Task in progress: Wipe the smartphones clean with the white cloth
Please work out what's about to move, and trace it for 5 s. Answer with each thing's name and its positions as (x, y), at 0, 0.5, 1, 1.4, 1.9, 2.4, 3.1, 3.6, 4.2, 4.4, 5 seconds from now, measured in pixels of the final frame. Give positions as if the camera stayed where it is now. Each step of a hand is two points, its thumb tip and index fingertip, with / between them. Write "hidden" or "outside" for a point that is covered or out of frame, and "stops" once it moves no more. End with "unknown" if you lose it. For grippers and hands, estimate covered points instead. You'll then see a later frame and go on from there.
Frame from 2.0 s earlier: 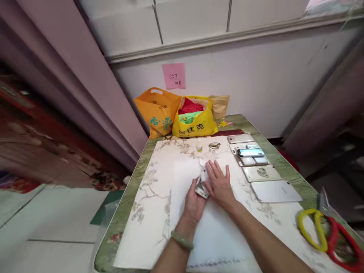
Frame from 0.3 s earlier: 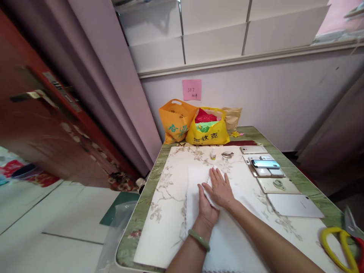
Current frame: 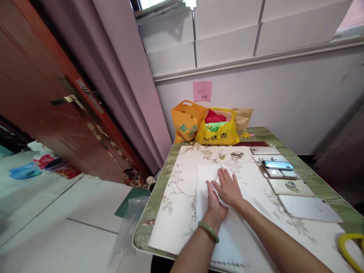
small white smartphone: hidden (221, 193) (222, 192) (222, 191) (222, 190) (228, 185) (221, 189) (231, 185) (224, 190) hidden hidden
white cloth with zigzag edges: (230, 216) (224, 212) (228, 216) (225, 214) (223, 215) (228, 214) (227, 212) (230, 214) (232, 212) (231, 212) (226, 213)
left hand: (210, 180)/(225, 174) (210, 181)/(224, 177) (211, 180)/(225, 178) (211, 179)/(227, 177) (211, 176)/(226, 172) (211, 178)/(225, 176) (216, 177)/(229, 176) (238, 193)/(229, 176) (227, 193)/(227, 187) (227, 190)/(223, 184) (226, 191)/(225, 189)
right hand: (213, 182)/(219, 171) (220, 175)/(226, 166) (220, 179)/(218, 178) (218, 184)/(224, 172) (216, 174)/(220, 164) (228, 167)/(232, 161) (220, 178)/(224, 167) (236, 168)/(229, 174) (227, 173)/(224, 166) (219, 178)/(217, 168) (219, 176)/(218, 166)

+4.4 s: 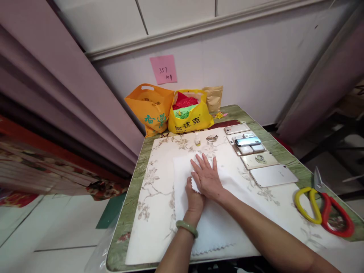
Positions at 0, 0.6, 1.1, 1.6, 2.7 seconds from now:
left hand: (204, 181)/(199, 176) (203, 183)/(201, 181) (203, 184)/(200, 184) (203, 180)/(202, 172) (201, 182)/(200, 178)
right hand: (194, 172)/(191, 161) (194, 169)/(193, 158) (194, 170)/(194, 159) (202, 156)/(199, 153) (203, 158)/(200, 161)

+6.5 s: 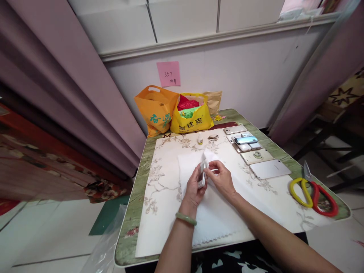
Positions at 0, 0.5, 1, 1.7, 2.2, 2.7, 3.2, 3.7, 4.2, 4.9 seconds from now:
small white smartphone: (202, 174) (202, 170) (198, 166) (210, 168) (208, 166) (217, 171) (207, 167) (212, 163) (216, 161) (211, 161)
white cloth with zigzag edges: (209, 197) (213, 196) (212, 196) (220, 191) (221, 189) (222, 192) stops
left hand: (200, 168)/(202, 164) (200, 170)/(197, 165) (193, 166)/(198, 162) (211, 169)/(207, 163) (209, 168)/(203, 162) (215, 172)/(213, 167) (210, 172)/(202, 167) (212, 164)/(208, 162) (217, 166)/(215, 167) (212, 167)/(210, 169)
right hand: (206, 168)/(209, 166) (228, 156)/(228, 161) (209, 163)/(209, 150) (218, 150)/(214, 157) (216, 150)/(209, 155) (224, 144)/(218, 156) (233, 143)/(224, 144) (224, 145)/(208, 151) unknown

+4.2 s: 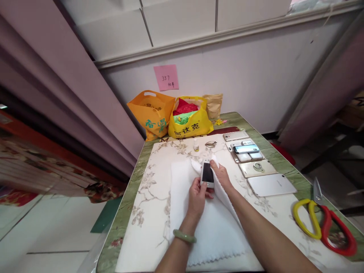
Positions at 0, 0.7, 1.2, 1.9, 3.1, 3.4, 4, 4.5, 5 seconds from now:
small white smartphone: (208, 174) (203, 174) (205, 174) (208, 173) (212, 172) (209, 178) (210, 179) (212, 180) hidden
left hand: (208, 181)/(207, 181) (203, 181)/(202, 183) (202, 186)/(201, 182) (209, 184)/(209, 184) (209, 186)/(209, 181) (210, 187)/(210, 185) (212, 188)/(212, 186) (213, 189)/(212, 188) (211, 188)/(210, 185)

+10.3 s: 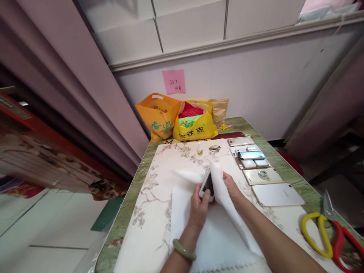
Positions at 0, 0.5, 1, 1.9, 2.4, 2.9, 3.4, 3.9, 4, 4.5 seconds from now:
small white smartphone: (207, 186) (205, 184) (203, 182) (206, 182) (207, 180) (205, 182) (201, 180) (201, 181) (199, 179) (197, 192)
left hand: (210, 191)/(209, 186) (211, 193)/(208, 185) (207, 189)/(205, 186) (204, 187)/(205, 187) (207, 188)/(208, 184) (207, 189)/(208, 187) (201, 186)/(199, 184) (200, 186)/(199, 183) (200, 186)/(197, 182) (197, 187)/(197, 182)
right hand: (213, 176)/(210, 174) (204, 190)/(203, 180) (218, 175)/(218, 167) (210, 186)/(208, 181) (209, 183)/(209, 180) (209, 183)/(210, 182) (216, 171)/(212, 177) (215, 173)/(215, 171) (219, 167)/(222, 164) (218, 174)/(214, 168)

